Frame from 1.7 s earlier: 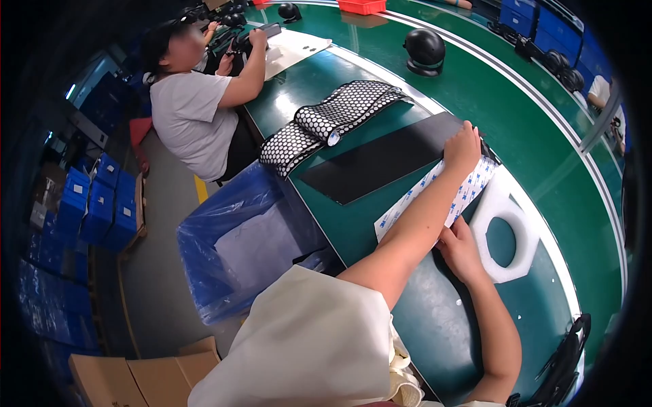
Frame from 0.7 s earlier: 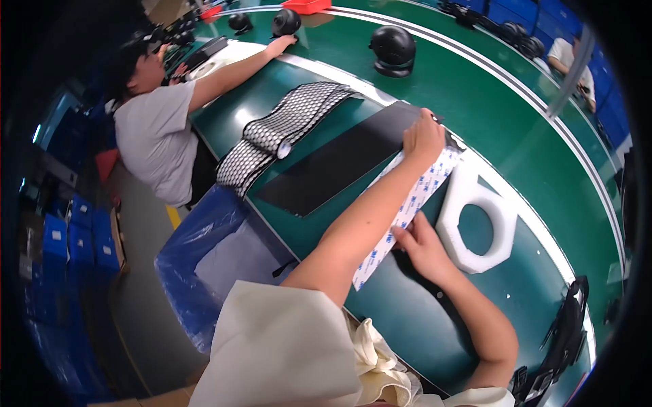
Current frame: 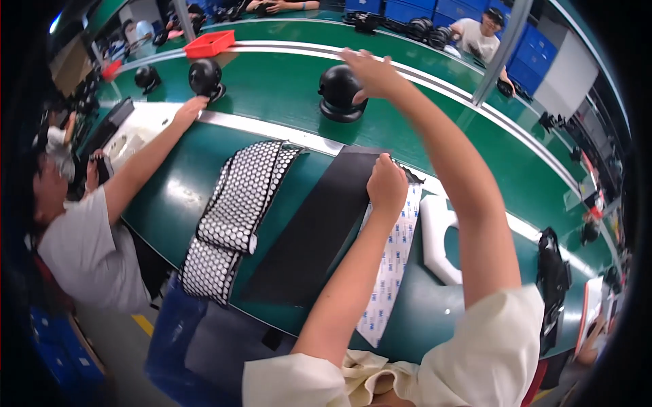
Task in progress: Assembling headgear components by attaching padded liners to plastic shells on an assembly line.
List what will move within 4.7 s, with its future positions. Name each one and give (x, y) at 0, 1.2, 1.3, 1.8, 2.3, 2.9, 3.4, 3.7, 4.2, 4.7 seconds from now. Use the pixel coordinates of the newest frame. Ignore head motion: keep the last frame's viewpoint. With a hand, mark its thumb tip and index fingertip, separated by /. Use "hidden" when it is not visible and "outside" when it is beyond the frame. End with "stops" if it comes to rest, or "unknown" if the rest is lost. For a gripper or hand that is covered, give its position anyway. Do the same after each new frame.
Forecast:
black round plastic device with crescent base: (342, 92) (493, 216) (490, 227) (494, 236) (518, 228) (501, 225) stops
dotted adhesive pad sheet with white 3M backing: (395, 249) (400, 272) (410, 275) (444, 281) (463, 265) (485, 263) (485, 271) (488, 269) (483, 261) (492, 264)
white foam ring: (444, 240) (444, 240) (444, 240) (444, 240) (471, 257) (501, 200) stops
left hand: (396, 166)/(390, 161) (429, 224)/(426, 176) (435, 219)/(434, 175) (470, 214)/(469, 212) (483, 182)/(478, 193) (485, 198)/(482, 195) (483, 257)/(489, 243) (484, 255)/(488, 242) (489, 234)/(481, 230) (495, 259)/(490, 230)
right hand: (357, 100)/(339, 53) (472, 234)/(476, 193) (457, 253)/(477, 201) (462, 264)/(471, 213) (478, 275)/(494, 225) (541, 268)/(548, 241) (498, 264)/(509, 254) (507, 260)/(522, 249) (499, 248)/(510, 234) (501, 273)/(531, 218)

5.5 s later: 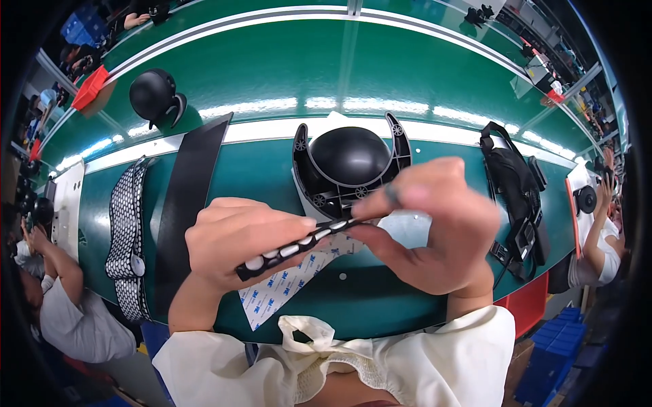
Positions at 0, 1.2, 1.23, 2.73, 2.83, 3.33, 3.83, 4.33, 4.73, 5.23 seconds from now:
black round plastic device with crescent base: (350, 166) (332, 174) (332, 174) (367, 176) (367, 175) (361, 179) (353, 180) (353, 180) (353, 180) (345, 181)
dotted adhesive pad sheet with white 3M backing: (301, 259) (316, 235) (316, 235) (337, 257) (336, 256) (330, 252) (310, 226) (310, 232) (307, 226) (343, 249)
left hand: (308, 241)/(307, 224) (329, 250)/(308, 266) (329, 250)/(308, 265) (340, 274)/(322, 253) (338, 274)/(322, 254) (338, 268)/(317, 252) (326, 268)/(336, 247) (325, 267)/(325, 253) (328, 267)/(320, 251) (345, 277)/(338, 258)
right hand: (365, 228)/(386, 186) (350, 178)/(355, 128) (349, 178)/(354, 128) (429, 166)/(426, 156) (427, 169)/(427, 155) (413, 156)/(408, 146) (376, 237)/(367, 219) (355, 271)/(346, 253) (345, 274)/(329, 246) (369, 224)/(376, 190)

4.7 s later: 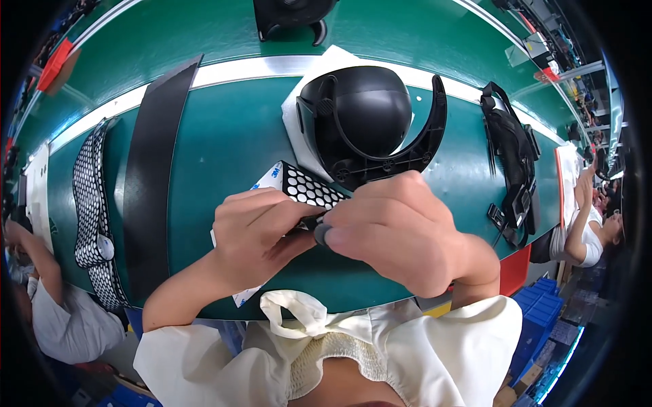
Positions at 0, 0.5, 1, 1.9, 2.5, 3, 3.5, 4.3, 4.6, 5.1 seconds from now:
black round plastic device with crescent base: (365, 124) (348, 126) (348, 127) (359, 132) (364, 131) (360, 129) (357, 125) (353, 115) (354, 124) (361, 125)
dotted adhesive pad sheet with white 3M backing: (295, 186) (340, 212) (347, 219) (361, 222) (359, 221) (356, 218) (350, 217) (351, 218) (338, 219) (315, 199)
left hand: (322, 235)/(313, 218) (343, 248)/(334, 224) (345, 271)/(340, 245) (355, 266)/(344, 244) (350, 270)/(347, 242) (353, 264)/(347, 238) (350, 261)/(344, 235) (352, 262)/(340, 238) (335, 253)/(324, 231) (317, 218)/(296, 191)
right hand: (349, 248)/(332, 215) (376, 182)/(391, 140) (371, 186)/(386, 153) (414, 170)/(416, 161) (411, 170)/(408, 166) (412, 192)/(411, 160) (404, 168)/(388, 152) (373, 185)/(358, 165) (382, 206)/(360, 182) (502, 30)/(495, 34)

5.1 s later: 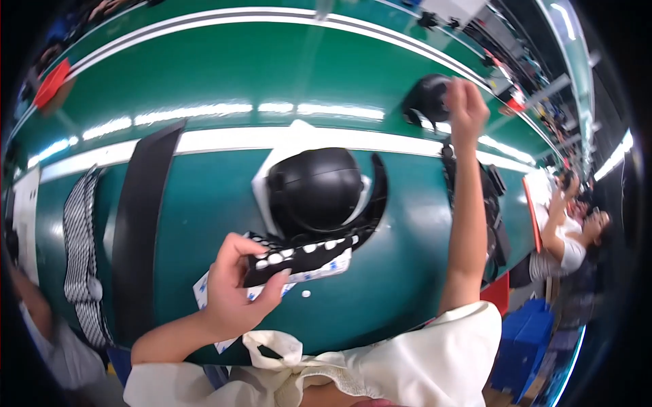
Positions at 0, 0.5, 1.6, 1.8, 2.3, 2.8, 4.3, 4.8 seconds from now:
dotted adhesive pad sheet with white 3M backing: (285, 263) (263, 261) (281, 269) (285, 271) (276, 273) (301, 283) (275, 267) (276, 269)
left hand: (287, 278)/(269, 256) (295, 297)/(297, 271) (282, 303)/(276, 293) (287, 306)/(283, 294) (294, 308)/(293, 297) (303, 310)/(303, 288) (307, 329)/(330, 302) (310, 328)/(337, 304)
right hand: (461, 86)/(454, 90) (313, 295)/(315, 268) (329, 307)/(317, 287) (338, 318)/(327, 309) (344, 313)/(337, 302) (335, 305)/(347, 268) (349, 294)/(349, 279) (354, 318)/(344, 303)

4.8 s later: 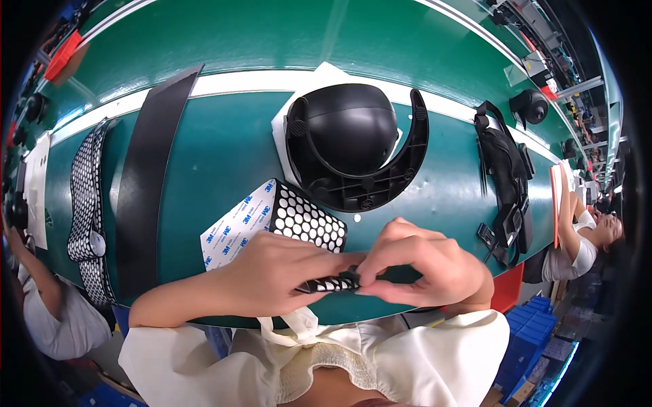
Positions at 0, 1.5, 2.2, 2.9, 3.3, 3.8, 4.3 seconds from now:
black round plastic device with crescent base: (351, 144) (349, 143) (345, 144) (346, 139) (344, 131) (341, 135) (334, 134)
dotted adhesive pad sheet with white 3M backing: (287, 219) (317, 232) (322, 236) (313, 238) (313, 232) (309, 233) (302, 234)
left hand: (321, 291)/(354, 265) (335, 265)/(334, 208) (326, 266)/(327, 212) (308, 255)/(291, 181) (309, 251)/(293, 174) (300, 247)/(301, 190) (291, 245)/(291, 190)
right hand: (372, 283)/(365, 263) (416, 183)/(424, 176) (415, 179)/(418, 171) (382, 223)/(395, 199) (376, 219)/(388, 191) (361, 207)/(382, 184) (345, 211)/(373, 200)

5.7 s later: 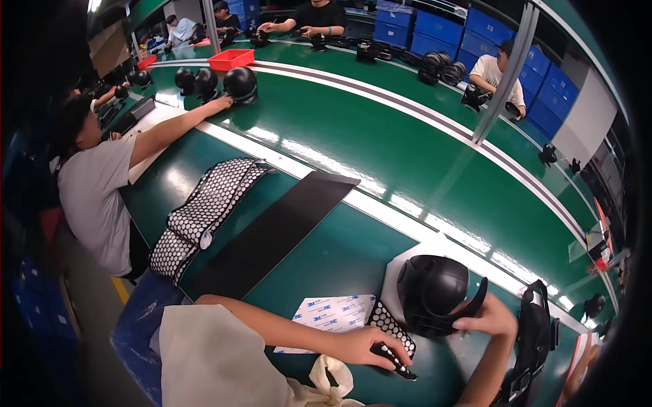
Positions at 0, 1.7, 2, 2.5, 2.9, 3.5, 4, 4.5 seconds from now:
black round plastic device with crescent base: (436, 295) (522, 205) (510, 218) (504, 207) (488, 192) (481, 195) (503, 210) (520, 222)
left hand: (391, 368)/(408, 361) (373, 361)/(390, 355) (371, 361)/(390, 354) (372, 359)/(388, 352) (364, 354)/(377, 346) (365, 362)/(384, 352) (377, 372)/(395, 362) (378, 374)/(394, 366)
right hand: (459, 329)/(456, 322) (574, 236)/(523, 220) (567, 245)/(502, 234) (491, 225)/(490, 222) (460, 215)/(475, 212) (462, 222)/(475, 220) (485, 232)/(485, 245) (496, 245)/(493, 249)

